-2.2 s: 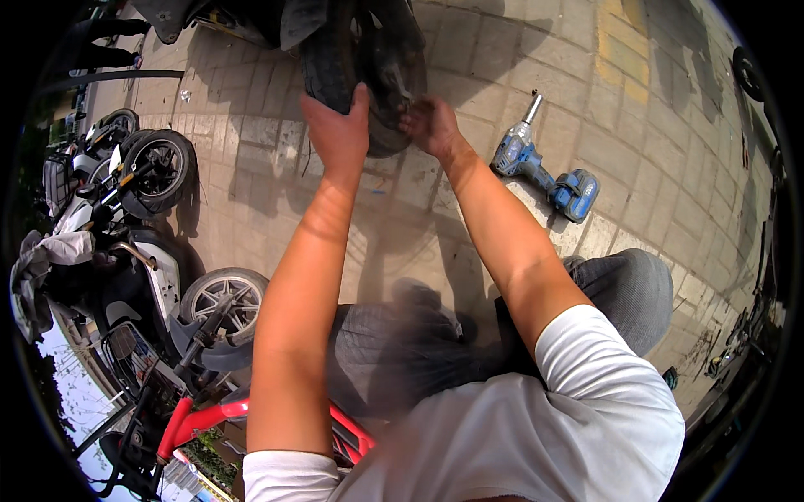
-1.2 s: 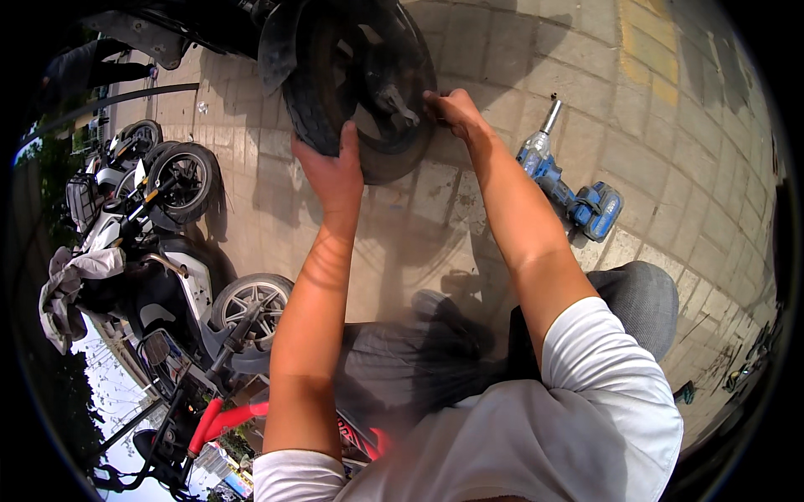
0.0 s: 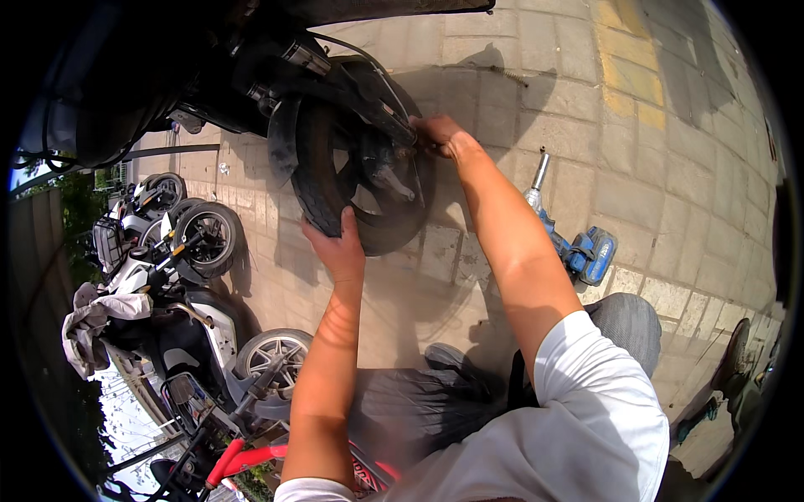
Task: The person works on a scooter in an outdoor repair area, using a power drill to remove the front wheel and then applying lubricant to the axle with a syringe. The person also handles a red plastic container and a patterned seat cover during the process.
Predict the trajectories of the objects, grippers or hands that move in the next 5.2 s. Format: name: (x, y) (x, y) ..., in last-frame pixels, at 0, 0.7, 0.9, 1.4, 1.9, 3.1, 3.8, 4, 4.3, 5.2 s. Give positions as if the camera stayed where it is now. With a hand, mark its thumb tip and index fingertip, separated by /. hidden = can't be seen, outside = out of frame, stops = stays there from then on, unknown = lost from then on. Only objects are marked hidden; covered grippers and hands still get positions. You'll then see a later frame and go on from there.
black scooter with quilted cover and wire basket: (245, 75) (296, 103) (309, 108) (328, 108) (314, 103) (301, 81) (293, 83) (301, 82) (318, 47) (318, 47)
thin black brake cable: (383, 78) (443, 107) (444, 117) (444, 117) (444, 117) (444, 117) (444, 117) (438, 126) (424, 175) (411, 146)
left hand: (349, 208)/(309, 207) (348, 209)/(310, 206) (352, 202)/(314, 201) (376, 207)/(324, 203) (372, 201)/(320, 199) (368, 202)/(322, 194) (361, 207)/(317, 197) (355, 209)/(314, 197) (404, 184)/(360, 165) (448, 130)/(458, 149)
right hand: (411, 118)/(411, 128) (487, 79)/(491, 80) (440, 135)/(448, 146) (462, 138)/(440, 145) (453, 131)/(433, 138) (438, 136)/(425, 148) (488, 114)/(489, 105) (496, 135)/(495, 134) (481, 189)/(478, 194) (478, 220)/(471, 231)

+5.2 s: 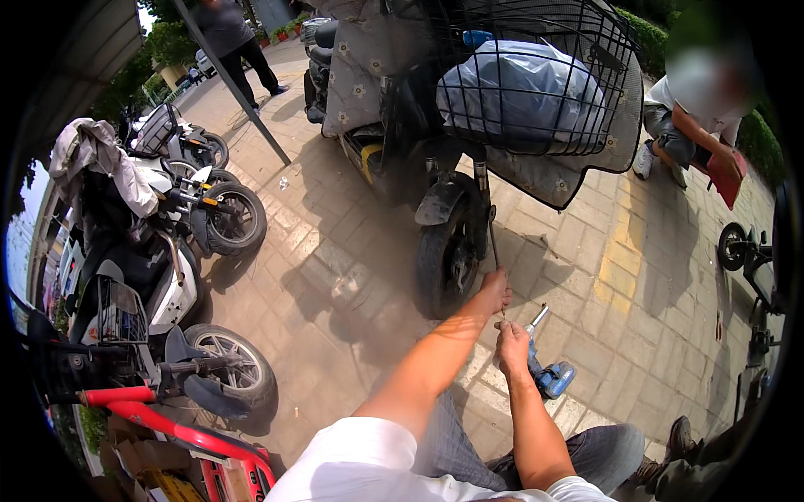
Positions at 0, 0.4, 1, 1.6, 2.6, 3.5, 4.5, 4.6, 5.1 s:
thin black brake cable: (496, 257) (496, 286) (508, 239) hidden hidden hidden hidden hidden hidden
left hand: (502, 265)/(504, 278) (493, 261)/(496, 276) (507, 269)/(498, 283) (533, 400)/(524, 365) (383, 422)/(375, 408) (253, 235)/(262, 260) (243, 163)/(243, 188) (256, 159)/(254, 184) (368, 116)/(365, 149)
right hand: (504, 320)/(495, 327) (503, 326)/(493, 338) (552, 305)/(563, 302) (582, 370)/(512, 394) unknown

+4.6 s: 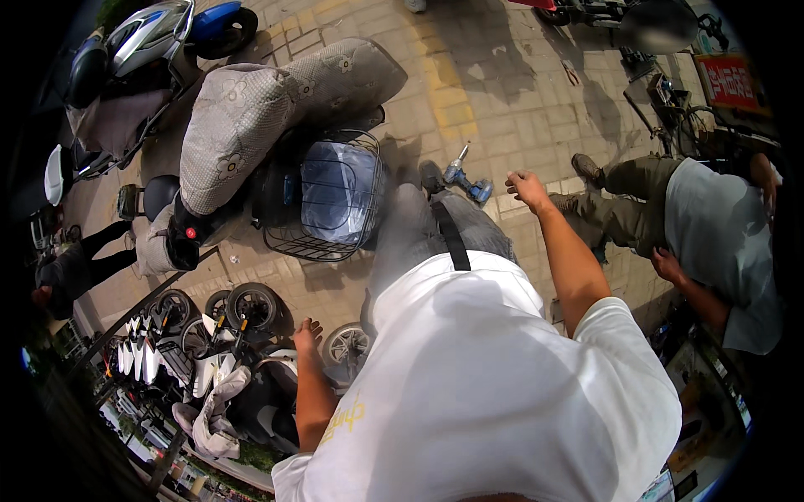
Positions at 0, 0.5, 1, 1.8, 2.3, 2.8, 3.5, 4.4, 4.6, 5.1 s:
black scooter with quilted cover and wire basket: (266, 163) (266, 163) (260, 183) (271, 244) (262, 223) (256, 217) (261, 224) (260, 233) (260, 222) (294, 208)
left hand: (306, 318)/(312, 319) (316, 272)/(323, 273) (154, 222)/(151, 221) (193, 324)/(184, 320) (187, 324)/(187, 327) (192, 328)/(194, 335) (247, 357)/(222, 343) (232, 357)/(227, 358) (232, 353)/(228, 354) (298, 335)/(290, 336)
right hand: (508, 173)/(507, 180) (532, 181)/(532, 187) (231, 90)/(238, 57) (205, 171)/(213, 131) (159, 130)/(168, 104) (340, 216)/(355, 203) (382, 195)/(388, 202) (399, 202)/(398, 212) (401, 193)/(401, 204) (428, 119)/(431, 131)

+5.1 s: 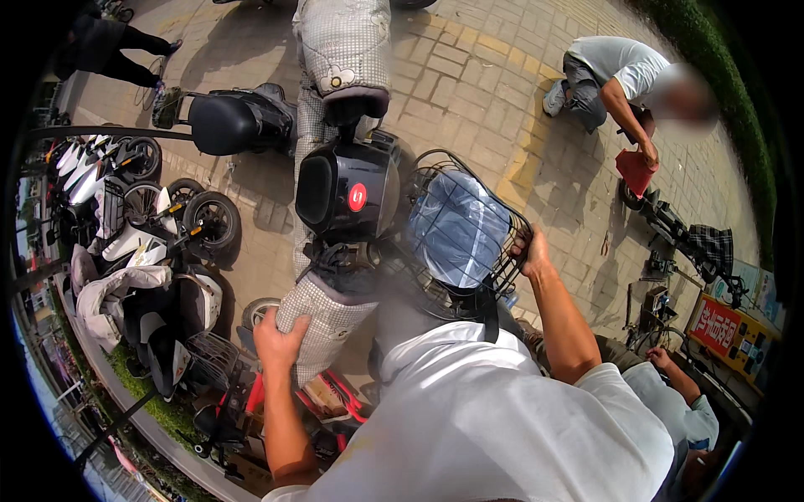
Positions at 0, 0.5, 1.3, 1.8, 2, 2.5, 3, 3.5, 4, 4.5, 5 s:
black scooter with quilted cover and wire basket: (345, 182) (310, 231) (313, 252) (356, 291) (374, 301) (399, 304) (404, 311) (399, 325) (399, 343) (518, 423) (518, 423)
left hand: (306, 316)/(288, 308) (335, 322)/(307, 322) (324, 353)/(314, 351) (373, 367)/(379, 377) (380, 374)/(389, 380) (408, 371)/(416, 376) (404, 365)/(411, 367) (407, 392)/(401, 389) (504, 474)/(510, 470) (514, 459)/(520, 451) (536, 462)/(536, 454)
right hand: (528, 221)/(525, 232) (532, 200)/(538, 210) (269, 166)/(279, 147) (322, 246)/(327, 226) (354, 298)/(357, 285) (403, 360)/(397, 338) (418, 384)/(404, 366) (420, 394)/(416, 379) (409, 380)/(399, 372) (446, 437)/(440, 428) (418, 473)/(417, 470)

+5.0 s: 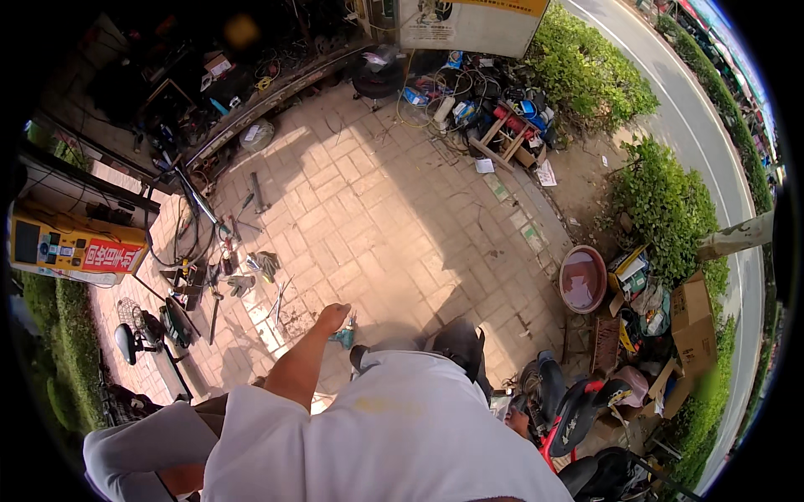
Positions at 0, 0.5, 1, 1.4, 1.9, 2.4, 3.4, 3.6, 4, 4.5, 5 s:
small glass oil bottle: hidden hidden hidden hidden hidden outside outside outside (238, 40) (228, 146) (243, 309)
clear plastic syringe: hidden hidden hidden hidden hidden hidden hidden hidden (229, 33) (203, 138) (191, 321)
left hand: (348, 305)/(345, 313) (338, 230)/(338, 237) (316, 80)/(308, 78) (249, 168)/(256, 177) (289, 149)/(299, 158) (257, 139)/(262, 143) (269, 103)/(274, 110) (264, 69)/(265, 79) (252, 42)/(228, 54) (249, 147)/(240, 170) (256, 291)/(261, 321)
right hand: (512, 406)/(508, 412) (521, 214)/(522, 220) (308, 90)/(299, 107) (279, 42)/(274, 55) outside outside outside outside (250, 43)/(233, 48) (205, 136)/(191, 149) (189, 324)/(197, 328)

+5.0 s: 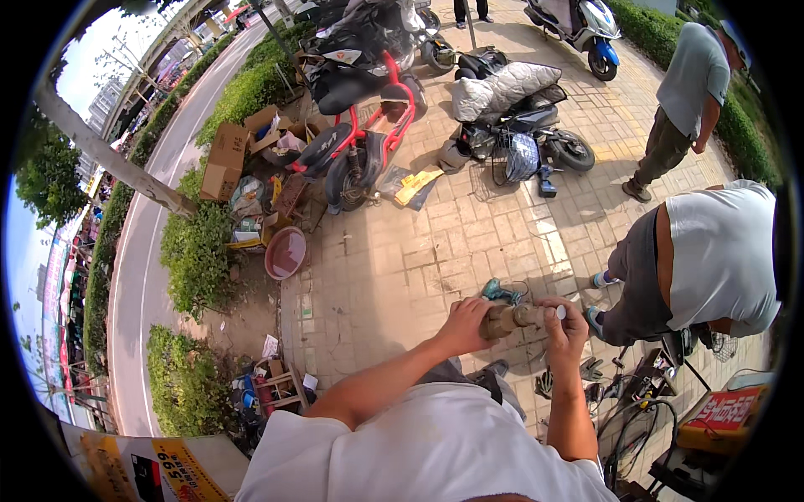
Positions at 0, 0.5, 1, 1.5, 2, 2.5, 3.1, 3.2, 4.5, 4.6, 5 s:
small glass oil bottle: (502, 321) (524, 176) (549, 139) (574, 120) (577, 107) (574, 126) (568, 166) (568, 167) (562, 180) stops
clear plastic syringe: (548, 312) (575, 147) (594, 130) (610, 109) (609, 89) (616, 106) (592, 148) (592, 148) (588, 144) stops
left hand: (495, 340)/(494, 307) (514, 200)/(516, 171) (539, 157)/(540, 135) (571, 138)/(564, 121) (578, 122)/(569, 109) (578, 142)/(566, 131) (570, 178)/(564, 170) (570, 179)/(563, 171) (563, 190)/(558, 180) stops
right hand: (549, 309)/(545, 305) (595, 138)/(590, 140) (608, 134)/(611, 131) (623, 116)/(624, 109) (617, 92)/(616, 89) (620, 106)/(619, 105) (596, 149)/(597, 146) (595, 149)/(597, 146) (591, 144)/(591, 140) stops

